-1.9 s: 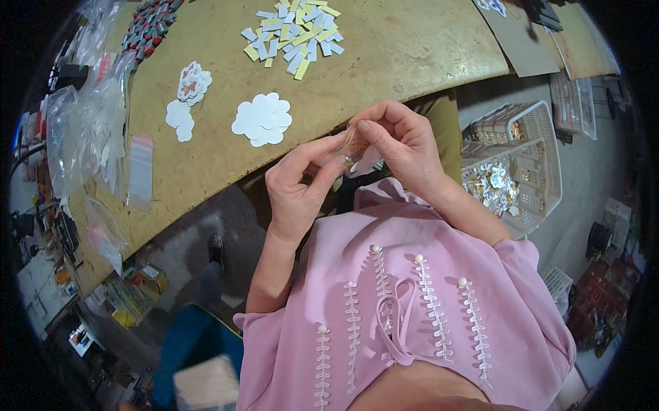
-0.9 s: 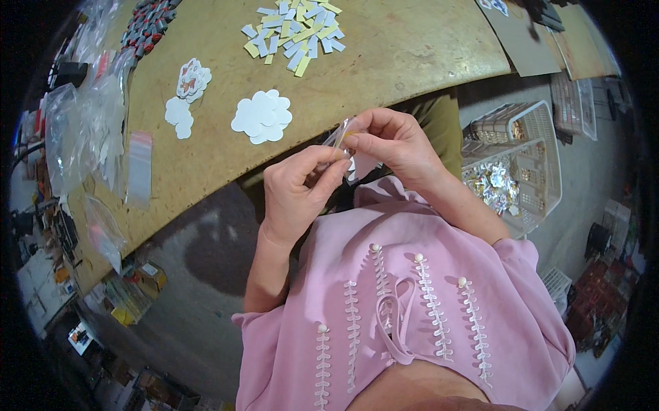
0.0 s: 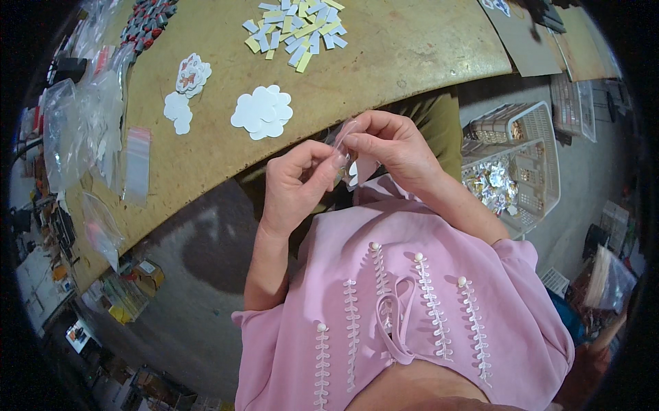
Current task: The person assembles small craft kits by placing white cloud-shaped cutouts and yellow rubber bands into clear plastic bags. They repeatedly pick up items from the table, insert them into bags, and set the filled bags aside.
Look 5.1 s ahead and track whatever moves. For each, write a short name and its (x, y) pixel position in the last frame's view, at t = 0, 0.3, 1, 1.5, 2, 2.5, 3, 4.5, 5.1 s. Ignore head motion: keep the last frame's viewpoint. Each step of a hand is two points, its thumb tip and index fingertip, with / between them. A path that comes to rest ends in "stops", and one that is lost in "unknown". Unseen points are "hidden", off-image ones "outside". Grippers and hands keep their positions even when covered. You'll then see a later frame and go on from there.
small clear zip bag: (350, 156) (342, 149) (338, 156) (374, 133) (444, 141) (509, 189) hidden hidden hidden
small clear zip bag: (137, 164) (137, 164) (137, 164) (137, 164) (137, 164) (137, 164) (141, 147) (315, 164) (337, 159)
left hand: (338, 159)/(338, 157) (337, 150)/(327, 143) (339, 153)/(332, 150) (313, 165)/(312, 168) (372, 177)/(373, 158) (146, 170)/(135, 163) (144, 160)/(137, 155) (309, 187)/(316, 173) (320, 170)/(324, 166)
right hand: (348, 139)/(343, 142) (353, 130)/(346, 132) (351, 144)/(347, 137) (394, 103)/(386, 108) (450, 101)/(438, 93) (492, 171)/(493, 173) (506, 167)/(505, 165) (337, 174)/(344, 182) (341, 170)/(354, 186)

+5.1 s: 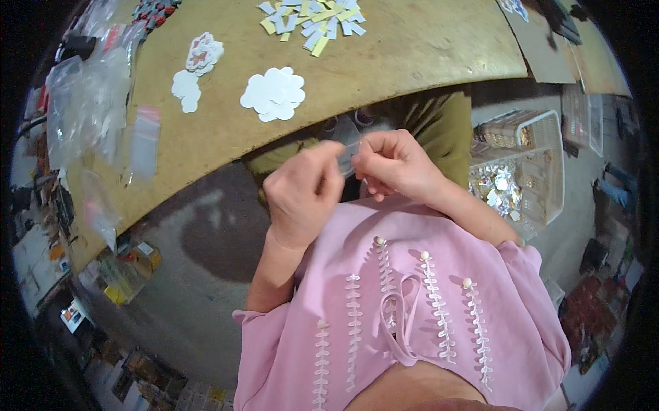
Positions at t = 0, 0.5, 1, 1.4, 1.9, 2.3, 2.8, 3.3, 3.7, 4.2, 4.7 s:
small clear zip bag: (348, 146) (340, 178) (343, 172) (338, 176) (331, 156) (330, 146) (327, 153) (332, 153) (335, 153) (336, 154) (335, 148)
small white cloud-shaped cutout: (189, 104) (189, 104) (206, 105) (213, 119) (238, 142) (322, 161) hidden hidden hidden hidden hidden
white-backed purple cat cutout: hidden hidden hidden hidden hidden hidden (268, 94) (268, 94) (269, 92) (266, 89) (210, 92)
left hand: (329, 156)/(334, 153) (335, 197)/(333, 193) (212, 116)/(195, 107) (219, 127)/(200, 121) (245, 154)/(240, 138) (316, 170)/(311, 163) (275, 131)/(264, 104) (280, 103)/(265, 80) (276, 101)/(264, 90) (266, 94)/(265, 87) (194, 104)/(191, 100)
right hand: (350, 158)/(362, 175) (367, 189)/(354, 179) (371, 181)/(357, 172) (364, 181)/(351, 171) (362, 170)/(348, 159) (348, 187)/(338, 170) (350, 185)/(343, 167) (353, 186)/(344, 170) (357, 184)/(347, 168) (356, 181)/(346, 169) (358, 176)/(349, 161)

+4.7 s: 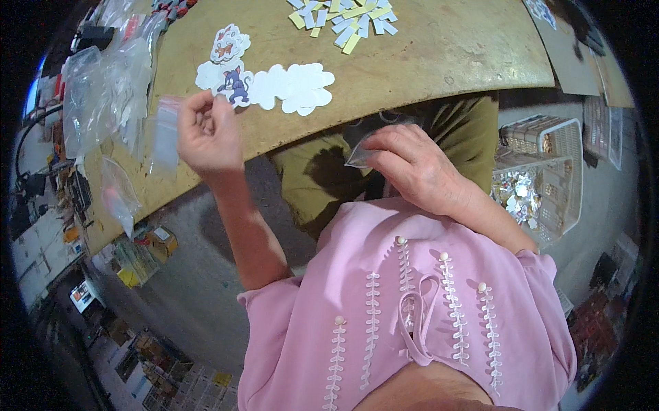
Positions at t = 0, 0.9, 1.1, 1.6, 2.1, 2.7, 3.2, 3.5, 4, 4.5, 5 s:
small clear zip bag: (362, 148) (358, 166) (357, 163) (360, 150) (381, 151) (400, 96) (378, 146) (376, 136) (390, 132) stops
white-backed purple cat cutout: (236, 85) (353, 163) (357, 158) hidden hidden (403, 102) hidden hidden hidden hidden hidden
small red and grey part: hidden hidden hidden hidden hidden (175, 36) (371, 146) (384, 132) (390, 132) (390, 133) hidden
small adhesive strip: hidden hidden hidden hidden hidden hidden hidden hidden (333, 34) (303, 27) (368, 122)
left hand: (219, 97)/(216, 93) (335, 172)/(340, 167) (354, 181)/(351, 149) (360, 179)/(353, 167) (236, 27)/(239, 9) (184, 30)/(178, 29) (367, 151)/(383, 135) (354, 102)/(354, 87) (333, 43)/(325, 39) (307, 27)/(305, 27) (368, 125)/(374, 111)
right hand: (384, 176)/(376, 161) (376, 177)/(367, 169) (379, 167)/(372, 158) (378, 176)/(371, 167) (411, 153)/(404, 145) (419, 81)/(415, 77) (393, 161)/(378, 147) (399, 165)/(387, 150) (408, 157)/(403, 143) (408, 151)/(402, 140) (400, 150)/(394, 132)

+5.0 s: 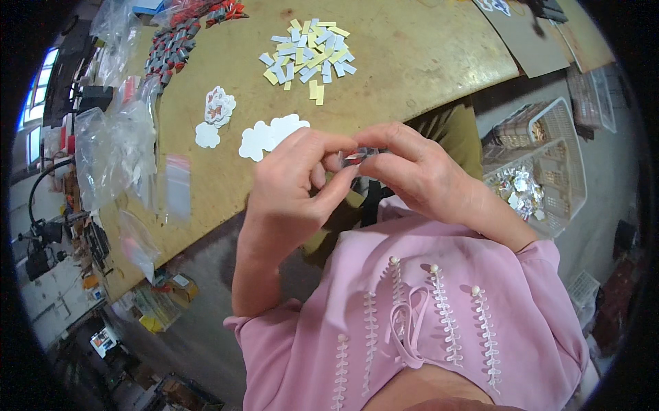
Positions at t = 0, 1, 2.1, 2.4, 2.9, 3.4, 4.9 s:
small clear zip bag: (360, 160) (393, 124) (408, 137) (424, 134) (419, 145) (412, 146) (419, 158)
small bunch of yellow rubber bands: hidden hidden outside (402, 42) (401, 50) (401, 50) (403, 68)
yellow rubber band: hidden hidden hidden (376, 2) (364, 5) (364, 39) (397, 70)
left hand: (342, 162)/(344, 150) (229, 25)/(229, 19) outside (380, 53)/(385, 49) (361, 18)/(357, 12) (350, 2)/outside (387, 68)/(383, 60)
right hand: (375, 178)/(365, 164) (417, 129)/(414, 121) (419, 156)/(419, 146) (434, 152)/(436, 144) (431, 160)/(433, 152) (425, 162)/(426, 154) (433, 167)/(435, 159)

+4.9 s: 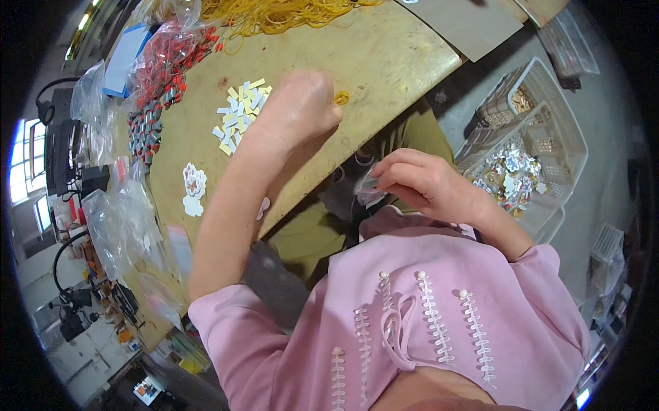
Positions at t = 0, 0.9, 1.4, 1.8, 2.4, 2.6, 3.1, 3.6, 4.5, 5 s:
small clear zip bag: (370, 189) (331, 213) (317, 226) (315, 212) (318, 214) (318, 211) (327, 212) (333, 203) hidden hidden
small clear zip bag: (180, 250) (180, 250) (180, 250) (180, 250) (180, 250) (180, 250) (180, 250) (180, 250) (180, 250) (182, 234)
small bunch of yellow rubber bands: (341, 99) (329, 200) (314, 223) (311, 216) (320, 215) (321, 213) (329, 215) (334, 205) hidden hidden
yellow rubber band: (341, 99) (338, 193) hidden hidden hidden hidden hidden hidden hidden hidden
left hand: (326, 104)/(322, 96) (320, 215)/(318, 209) (320, 243)/(313, 225) (313, 235)/(298, 206) (301, 211)/(307, 203) (299, 211)/(305, 203) (313, 213)/(306, 216) (329, 216)/(318, 211) (245, 236)/(239, 236) (196, 251)/(190, 247)
right hand: (386, 193)/(386, 186) (344, 216)/(333, 215) (333, 227)/(325, 224) (330, 214)/(325, 212) (327, 191)/(324, 188) (327, 188)/(324, 188) (331, 189)/(329, 189) (337, 158)/(328, 164) (499, 128)/(502, 126) (511, 175)/(515, 173)

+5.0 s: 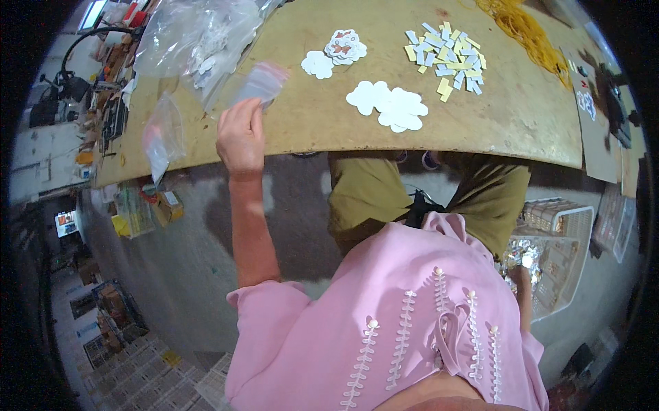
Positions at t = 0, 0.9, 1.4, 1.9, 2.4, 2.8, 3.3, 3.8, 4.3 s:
small clear zip bag: (256, 88) (413, 180) (421, 177) (429, 178) (432, 187) (417, 200) (419, 194) (417, 192) (423, 194)
small white cloud-shaped cutout: (317, 65) (317, 65) (317, 65) (317, 65) (317, 65) (317, 65) (313, 87) (316, 107) (316, 107)
small white cloud-shaped cutout: hidden hidden hidden hidden hidden (313, 66) (312, 79) (306, 85) hidden
white cat cutouts with red bows: (345, 47) (345, 47) (345, 47) (345, 47) (345, 47) (345, 47) (345, 47) (345, 47) (329, 64)
left hand: (254, 116)/(250, 107) (392, 186)/(414, 179) (391, 174)/(409, 162) (415, 181)/(416, 178) (416, 204)/(409, 198) (380, 158)/(379, 149) (317, 96)/(310, 79) (274, 68)/(278, 54) (317, 72)/(325, 59)
right hand: (513, 266)/(516, 268) (440, 180)/(434, 195) (442, 181)/(442, 194) (431, 188)/(439, 198) (448, 191)/(450, 174) (437, 213)/(429, 204) (439, 208)/(433, 198) (436, 208)/(431, 197) (438, 211)/(435, 203)

